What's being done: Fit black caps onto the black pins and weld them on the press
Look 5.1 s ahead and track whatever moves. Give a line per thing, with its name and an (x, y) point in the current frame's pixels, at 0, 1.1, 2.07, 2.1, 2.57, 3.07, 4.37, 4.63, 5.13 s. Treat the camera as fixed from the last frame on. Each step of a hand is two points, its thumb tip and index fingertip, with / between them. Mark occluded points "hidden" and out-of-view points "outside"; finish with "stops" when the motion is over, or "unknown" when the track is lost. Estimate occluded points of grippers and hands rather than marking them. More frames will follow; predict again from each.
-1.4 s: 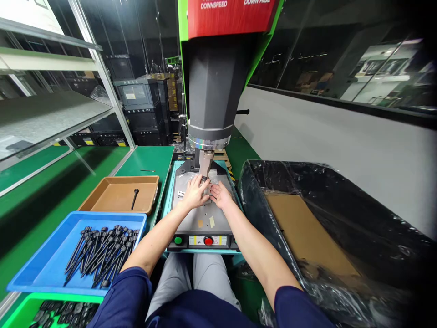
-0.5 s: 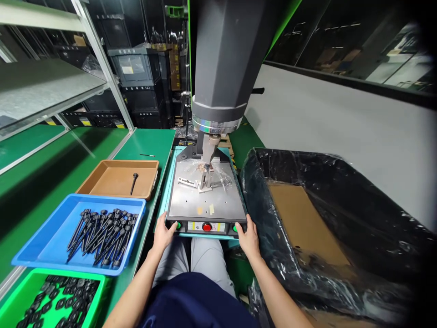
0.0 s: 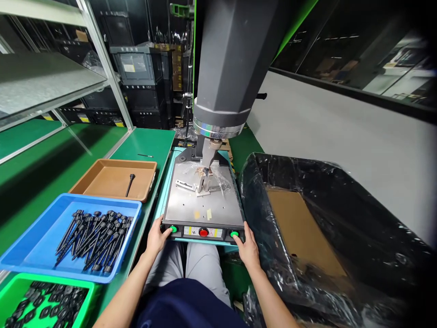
black pin with cap: (204, 176) (204, 176) (203, 179) (202, 179) (203, 180) (210, 218) (130, 250) hidden hidden
left hand: (170, 227)/(165, 215) (182, 196)/(181, 188) (196, 176)/(196, 171) (196, 176)/(197, 171) (196, 180)/(196, 174) (204, 216)/(205, 207) (142, 256)/(145, 252) (78, 250)/(80, 244) (78, 239)/(73, 232)
right hand: (236, 234)/(245, 221) (241, 229)/(244, 221) (206, 178)/(208, 172) (207, 176)/(209, 170) (208, 173)/(208, 170) (212, 213)/(215, 202) (174, 244)/(176, 241) (174, 247)/(176, 243) (180, 249)/(182, 247)

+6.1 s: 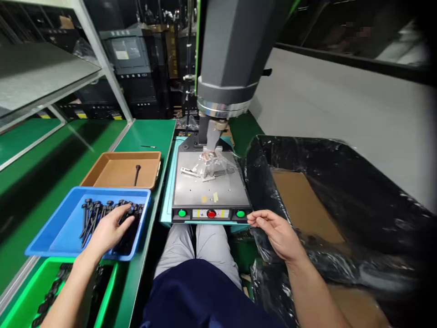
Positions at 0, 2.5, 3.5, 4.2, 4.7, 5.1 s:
black pin: hidden hidden (193, 237) (207, 247) (215, 245) (215, 235)
black cap: hidden hidden (188, 235) (197, 230) (204, 225) (210, 217)
left hand: (131, 218)/(130, 208) (97, 297)/(99, 286) (186, 240)/(187, 232) (195, 231)/(194, 225) (203, 232)/(206, 223) (208, 221)/(211, 213)

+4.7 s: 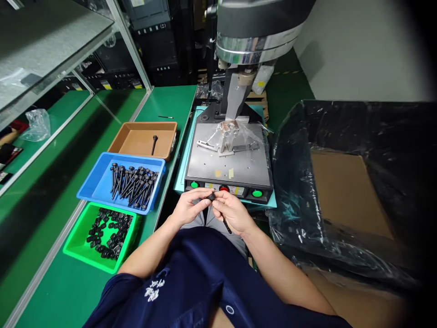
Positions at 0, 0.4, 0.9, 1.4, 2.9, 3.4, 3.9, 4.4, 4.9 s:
black pin: (221, 215) (223, 205) (230, 165) (223, 133) (227, 130) stops
black cap: (212, 196) (220, 189) (230, 150) (231, 125) stops
left hand: (210, 202)/(214, 194) (217, 193)/(221, 186) (214, 145)/(211, 134) (221, 128)/(217, 118) (233, 142)/(221, 118) (234, 137)/(222, 116) unknown
right hand: (213, 200)/(213, 197) (221, 190)/(216, 186) (228, 152)/(229, 149) (232, 130)/(234, 124) (253, 130)/(254, 131) (247, 128)/(249, 130) (242, 128)/(245, 130) (246, 129)/(244, 134) (263, 167)/(264, 166)

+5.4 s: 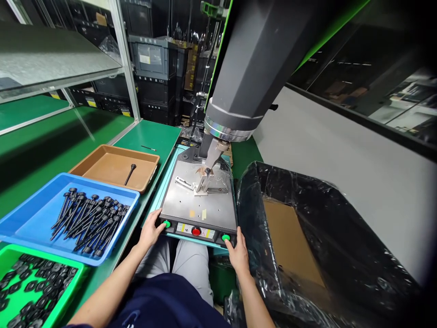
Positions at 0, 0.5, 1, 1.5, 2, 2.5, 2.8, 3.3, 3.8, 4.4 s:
black pin: (206, 177) (206, 177) (206, 177) (206, 177) (206, 177) (210, 172) (216, 196) (221, 223) (193, 233) (164, 244)
black cap: (208, 171) (208, 171) (208, 171) (208, 171) (208, 171) (210, 169) (219, 186) (224, 215) (196, 224) (175, 228)
left hand: (164, 222)/(162, 209) (164, 223)/(162, 209) (164, 219)/(163, 209) (196, 192)/(195, 178) (209, 187)/(209, 178) (210, 181)/(210, 172) (208, 184)/(207, 178) (209, 227)/(211, 217) (192, 234)/(195, 232) (167, 253)/(173, 247)
right hand: (227, 238)/(238, 227) (227, 238)/(239, 227) (227, 238)/(239, 227) (237, 229)/(238, 225) (209, 190)/(209, 186) (207, 170)/(206, 167) (217, 185)/(217, 181) (218, 220)/(220, 208) (188, 229)/(195, 219) (165, 240)/(167, 232)

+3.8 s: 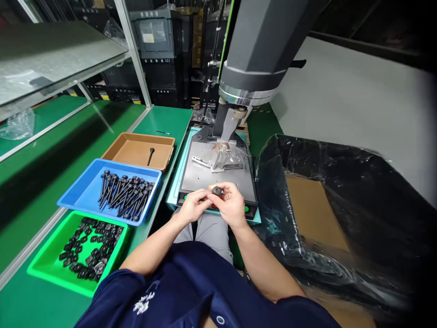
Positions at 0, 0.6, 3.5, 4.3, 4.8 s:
black pin: (215, 193) (195, 200) hidden hidden hidden
black cap: (216, 190) (199, 194) hidden hidden hidden
black pin: hidden hidden (306, 179) (214, 210) (212, 217)
left hand: (213, 200)/(215, 200) (193, 214)/(197, 211) (183, 206)/(181, 200) (207, 210)/(207, 197) (208, 211)/(209, 200)
right hand: (210, 195)/(215, 187) (190, 205)/(191, 200) (299, 185)/(299, 183) (216, 216)/(213, 216) (214, 224)/(216, 232)

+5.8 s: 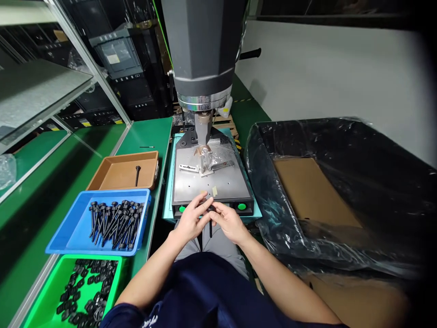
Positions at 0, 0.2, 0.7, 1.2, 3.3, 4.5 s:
black pin: (211, 221) (217, 213) (212, 189) (206, 156) stops
black cap: (211, 206) (220, 197) (212, 175) (209, 151) stops
left hand: (211, 217)/(214, 199) (210, 206)/(209, 187) (206, 166)/(203, 155) (204, 156)/(197, 146) (213, 172)/(199, 148) (205, 165)/(197, 150)
right hand: (209, 212)/(204, 205) (218, 200)/(217, 195) (209, 175)/(209, 172) (207, 155)/(207, 150) (250, 155)/(239, 155) (236, 163)/(237, 161)

